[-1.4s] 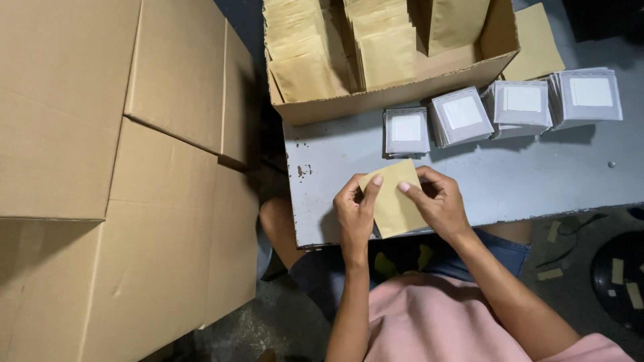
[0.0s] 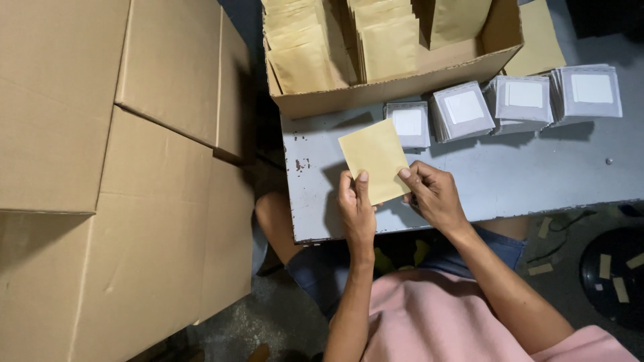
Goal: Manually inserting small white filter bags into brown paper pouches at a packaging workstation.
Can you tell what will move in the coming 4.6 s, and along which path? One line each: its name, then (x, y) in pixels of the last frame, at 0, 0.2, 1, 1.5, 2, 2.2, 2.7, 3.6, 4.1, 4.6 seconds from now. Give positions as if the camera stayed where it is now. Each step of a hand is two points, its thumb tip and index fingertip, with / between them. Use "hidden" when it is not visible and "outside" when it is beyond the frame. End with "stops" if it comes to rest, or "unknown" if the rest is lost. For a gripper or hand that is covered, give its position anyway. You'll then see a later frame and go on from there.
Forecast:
brown paper pouch: (375, 161) (374, 161) (390, 181) (392, 186) (412, 156) (463, 102) outside (463, 12) stops
brown paper pouch: (535, 38) (535, 38) (535, 38) (535, 38) (535, 38) (535, 38) (535, 38) (535, 38) (538, 32) outside
left hand: (363, 172)/(369, 176) (360, 174)/(366, 179) (355, 179)/(370, 192) (343, 180)/(351, 163) (398, 156)/(392, 157) (439, 104)/(431, 101) outside outside (425, 77)/(417, 74) (427, 109)/(422, 102)
right hand: (401, 172)/(404, 192) (401, 175)/(397, 185) (428, 156)/(411, 178) (401, 193)/(404, 188) (454, 170)/(471, 134) (500, 93)/(506, 93) outside (537, 22)/outside (529, 46)/outside (634, 4)/outside

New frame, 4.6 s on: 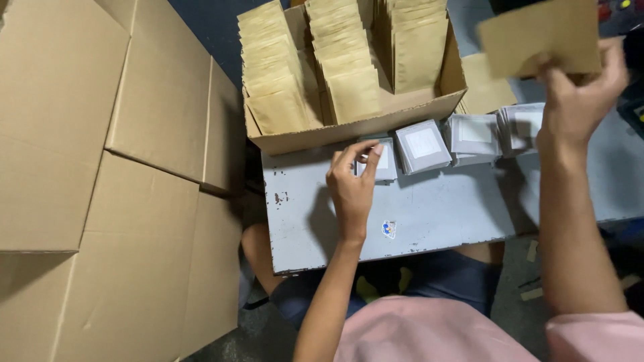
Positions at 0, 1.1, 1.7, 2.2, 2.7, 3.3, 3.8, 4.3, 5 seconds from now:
brown paper pouch: (539, 38) (360, 211) (358, 209) (359, 210) (366, 217) (335, 212) (294, 202) (293, 203) (309, 201)
white filter bag: (378, 159) (378, 159) (378, 159) (378, 159) (378, 159) (378, 159) (378, 159) (373, 160) (384, 197)
left hand: (379, 150)/(376, 144) (331, 212)/(338, 217) (326, 210)/(336, 218) (325, 214)/(333, 212) (327, 215)/(334, 213) (337, 228)/(320, 189) (296, 203)/(268, 195) (295, 206)/(264, 195) (301, 198)/(281, 194)
right hand: (544, 60)/(580, 64) (390, 209)/(402, 200) (387, 213)/(393, 191) (388, 210)/(390, 204) (396, 209)/(382, 209) (351, 252)/(344, 221) (365, 199)/(359, 186) (366, 184)/(359, 175) (374, 209)/(384, 199)

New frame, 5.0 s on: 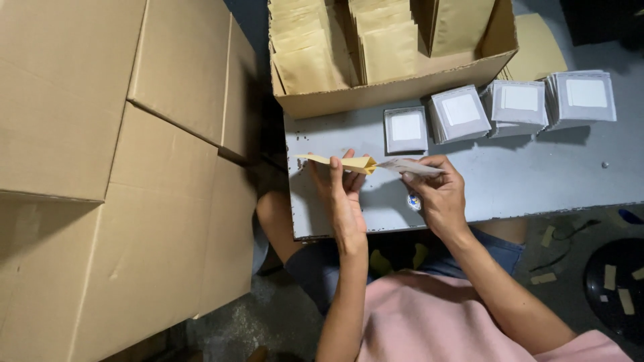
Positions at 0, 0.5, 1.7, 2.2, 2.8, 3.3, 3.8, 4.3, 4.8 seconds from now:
brown paper pouch: (339, 163) (340, 166) (360, 170) (364, 169) (379, 171) (424, 169) (465, 70) outside (468, 15)
white filter bag: (411, 167) (388, 171) (391, 176) hidden hidden hidden hidden hidden hidden
left hand: (331, 159)/(307, 157) (344, 160)/(309, 161) (365, 165)/(323, 166) (374, 163)/(320, 163) (366, 163)/(348, 158) (415, 161)/(406, 152) (437, 63)/(439, 52) outside outside
right hand: (404, 176)/(417, 166) (392, 179)/(393, 171) (395, 183)/(409, 168) (398, 187)/(402, 157) (389, 184)/(394, 166) (425, 170)/(433, 155) (500, 51)/(509, 46) outside outside

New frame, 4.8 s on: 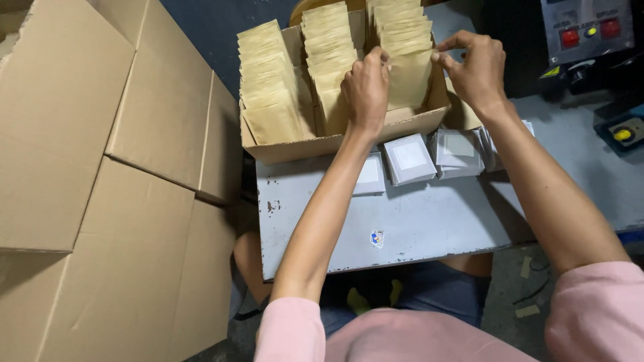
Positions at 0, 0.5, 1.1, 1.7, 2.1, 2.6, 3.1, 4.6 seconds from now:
brown paper pouch: (461, 109) (461, 109) (461, 95) (488, 59) (393, 156) (361, 182) (341, 216) (345, 219)
left hand: (382, 66)/(385, 58) (370, 71)/(375, 44) (378, 75)/(375, 30) (425, 114)/(411, 86) (381, 143)/(378, 152) (339, 190)/(336, 190) (322, 219)/(323, 221) (324, 221)/(327, 220)
right hand: (432, 55)/(439, 51) (454, 62)/(462, 56) (450, 114)/(472, 84) (508, 68)/(498, 37) (424, 169)/(410, 149) (396, 188)/(400, 182) (385, 216)/(389, 198) (381, 224)/(376, 218)

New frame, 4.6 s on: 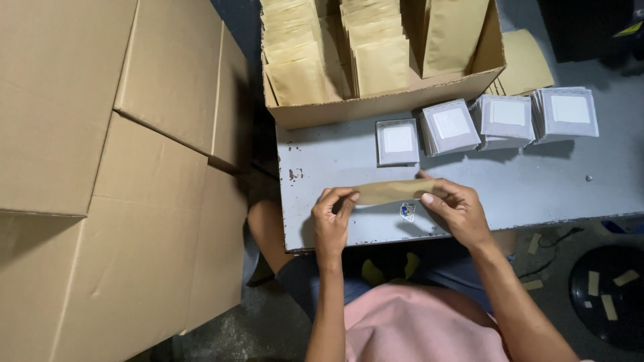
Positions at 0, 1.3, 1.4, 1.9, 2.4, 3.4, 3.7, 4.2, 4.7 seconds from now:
brown paper pouch: (392, 191) (368, 178) (365, 178) (319, 178) (320, 177) (341, 171) (332, 169) (335, 171) (366, 172)
white filter bag: (397, 141) (397, 141) (397, 141) (396, 139) (400, 141) (414, 182) (412, 168) (392, 191) (392, 191)
left hand: (356, 193)/(358, 192) (384, 189)/(331, 156) (379, 184)/(326, 154) (319, 181)/(285, 168) (318, 179)/(285, 168) (329, 161)/(322, 155) (323, 166)/(308, 158) (325, 171)/(313, 162) (333, 178)/(330, 169)
right hand: (419, 197)/(414, 191) (386, 218)/(378, 188) (382, 219)/(372, 190) (392, 168)/(384, 148) (416, 155)/(415, 147) (409, 186)/(425, 182) (417, 176)/(434, 148) (398, 187)/(406, 168) (403, 181)/(416, 167)

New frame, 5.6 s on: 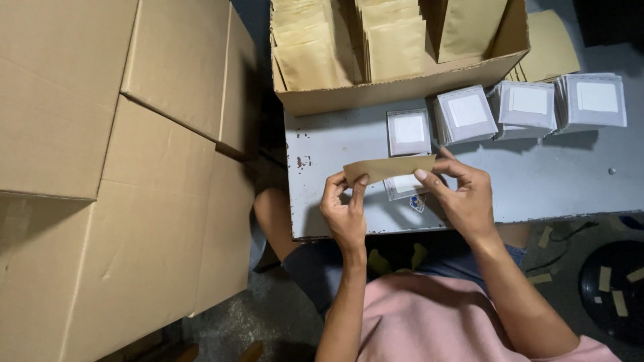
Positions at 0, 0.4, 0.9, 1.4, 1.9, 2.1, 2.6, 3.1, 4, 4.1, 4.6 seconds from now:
brown paper pouch: (389, 169) (390, 178) (366, 170) (339, 170) (339, 171) (341, 172) (344, 171) (348, 171) (355, 171) (363, 171) (369, 171)
white filter bag: (406, 183) (406, 183) (406, 183) (404, 177) (406, 180) (404, 190) (416, 171) (411, 178) (403, 175) (410, 176) (408, 177)
left hand: (367, 176)/(356, 174) (369, 184)/(360, 180) (376, 176)/(330, 148) (333, 165)/(303, 158) (332, 169)/(304, 159) (334, 169)/(307, 159) (336, 166)/(309, 160) (342, 168)/(312, 162) (360, 167)/(321, 160) (367, 169)/(325, 160) (364, 164)/(337, 157)
right hand: (420, 174)/(423, 172) (422, 184)/(412, 179) (389, 201)/(379, 175) (408, 177)/(434, 149) (403, 192)/(426, 143) (411, 192)/(429, 150) (427, 179)/(434, 160) (416, 181)/(420, 170) (411, 175)/(406, 172) (410, 176)/(411, 167) (410, 180)/(414, 160)

